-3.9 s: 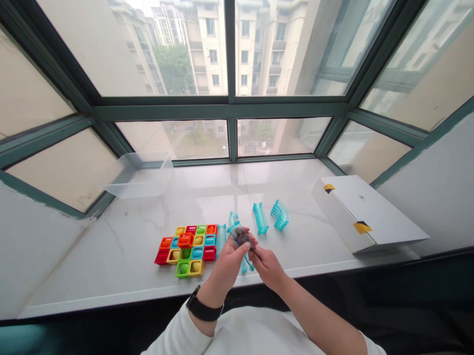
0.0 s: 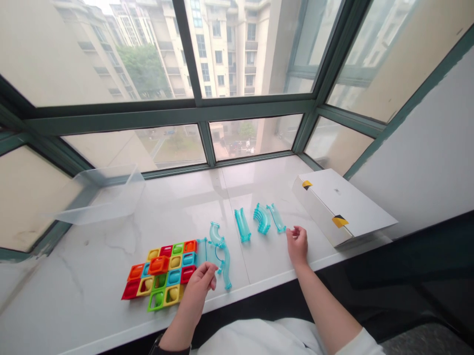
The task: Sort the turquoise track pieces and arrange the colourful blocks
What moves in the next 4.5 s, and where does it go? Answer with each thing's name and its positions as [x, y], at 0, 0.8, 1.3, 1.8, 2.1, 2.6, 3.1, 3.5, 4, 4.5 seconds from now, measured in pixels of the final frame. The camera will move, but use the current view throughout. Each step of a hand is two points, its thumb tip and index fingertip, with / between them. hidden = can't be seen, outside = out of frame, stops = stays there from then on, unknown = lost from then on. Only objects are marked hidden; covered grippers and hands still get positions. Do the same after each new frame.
wavy turquoise track piece: [226, 266] [226, 266] [223, 257] [217, 263] [219, 264] [219, 270] [220, 270] [219, 270] [227, 268] [232, 263]
left hand: [216, 263]/[216, 271] [227, 285]/[226, 281] [230, 277]/[231, 284] [221, 267]/[223, 271] [219, 261]/[224, 273] [207, 256]/[216, 259] [209, 255]/[215, 258] [201, 256]/[217, 271] [229, 269]/[235, 270] [219, 258]/[221, 250]
right hand: [287, 229]/[292, 228] [232, 274]/[228, 270] [231, 274]/[229, 275] [228, 278]/[228, 263] [229, 274]/[224, 274] [231, 274]/[233, 287] [229, 273]/[234, 285] [230, 275]/[227, 276] [238, 269]/[231, 264] [243, 275]/[241, 256]

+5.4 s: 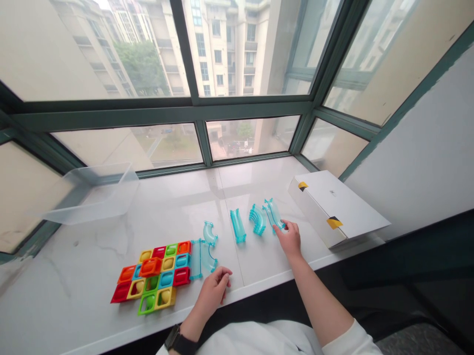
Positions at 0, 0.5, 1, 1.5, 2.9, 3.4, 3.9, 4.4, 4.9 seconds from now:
curved turquoise track piece: [205, 257] [205, 257] [205, 257] [205, 257] [205, 257] [205, 257] [206, 258] [211, 256] [217, 260]
left hand: [231, 273]/[231, 275] [231, 274]/[231, 275] [231, 273]/[232, 275] [231, 273]/[232, 275] [230, 275]/[232, 276] [232, 280]/[228, 285] [219, 275]/[218, 298] [217, 276]/[216, 293] [217, 271]/[216, 262]
right hand: [276, 223]/[281, 221] [272, 222]/[278, 220] [271, 226]/[278, 219] [273, 228]/[278, 223] [274, 232]/[282, 220] [271, 238]/[268, 230] [217, 262]/[216, 260] [219, 260]/[220, 262] [221, 268]/[222, 269]

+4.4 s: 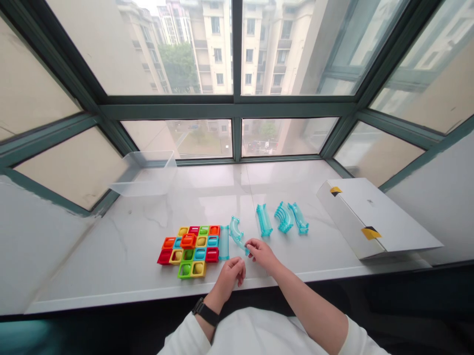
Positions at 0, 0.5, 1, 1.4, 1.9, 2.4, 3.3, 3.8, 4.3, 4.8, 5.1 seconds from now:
curved turquoise track piece: [238, 242] [245, 246] [250, 262] [259, 265] [245, 246] [246, 244] [270, 247] [285, 220] [295, 210] [291, 208] [291, 208]
left hand: [245, 260]/[242, 275] [245, 256]/[241, 249] [228, 247]/[247, 251] [251, 271]/[257, 264] [252, 253]/[249, 262] [250, 251]/[246, 266] [260, 258]/[264, 252] [280, 232]/[280, 230] [291, 219]/[292, 218] [287, 217]/[286, 217] [286, 218]/[285, 218]
right hand: [245, 246]/[245, 249] [248, 254]/[248, 255] [257, 258]/[257, 261] [266, 245]/[265, 250] [249, 253]/[245, 248] [251, 245]/[246, 241] [276, 229]/[272, 239] [288, 241]/[286, 233] [301, 225]/[296, 223] [296, 222]/[291, 220] [296, 222]/[291, 220]

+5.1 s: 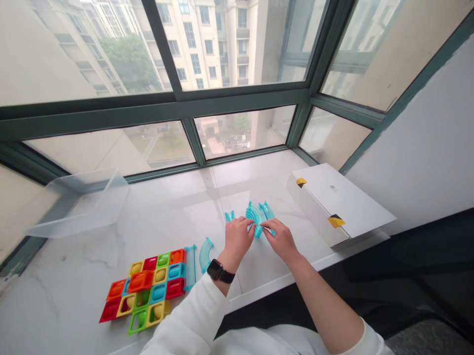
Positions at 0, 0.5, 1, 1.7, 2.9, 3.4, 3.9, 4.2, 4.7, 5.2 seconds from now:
curved turquoise track piece: [205, 252] [205, 252] [205, 252] [205, 252] [206, 255] [211, 263] [206, 267] [202, 263] [223, 278] [223, 277]
left hand: [255, 225]/[255, 224] [254, 225]/[255, 225] [254, 225]/[254, 225] [254, 226]/[253, 224] [167, 302]/[176, 308] [186, 300]/[193, 299] [208, 276]/[219, 270] [204, 277]/[208, 282] [222, 290]/[215, 307] [224, 289]/[224, 293]

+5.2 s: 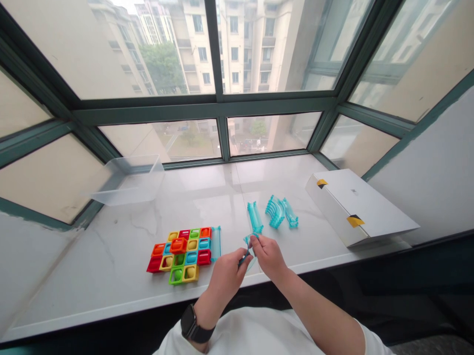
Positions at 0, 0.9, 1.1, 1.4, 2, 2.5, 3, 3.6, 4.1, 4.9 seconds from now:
curved turquoise track piece: [248, 250] [248, 230] [254, 225] [263, 219] [280, 203] stops
left hand: [250, 257]/[249, 262] [247, 244]/[248, 241] [254, 239]/[256, 236] [261, 235]/[264, 230] [274, 223]/[278, 213] [278, 222]/[277, 209] [278, 222]/[277, 211] [278, 222]/[277, 211] [278, 222]/[277, 211] [239, 235]/[240, 242]
right hand: [252, 235]/[250, 249] [255, 252]/[251, 246] [263, 245]/[259, 242] [272, 239]/[269, 236] [287, 220]/[283, 219] [286, 214]/[282, 213] [286, 215]/[282, 214] [285, 215]/[282, 214] [285, 216]/[282, 213] [290, 237]/[288, 235]

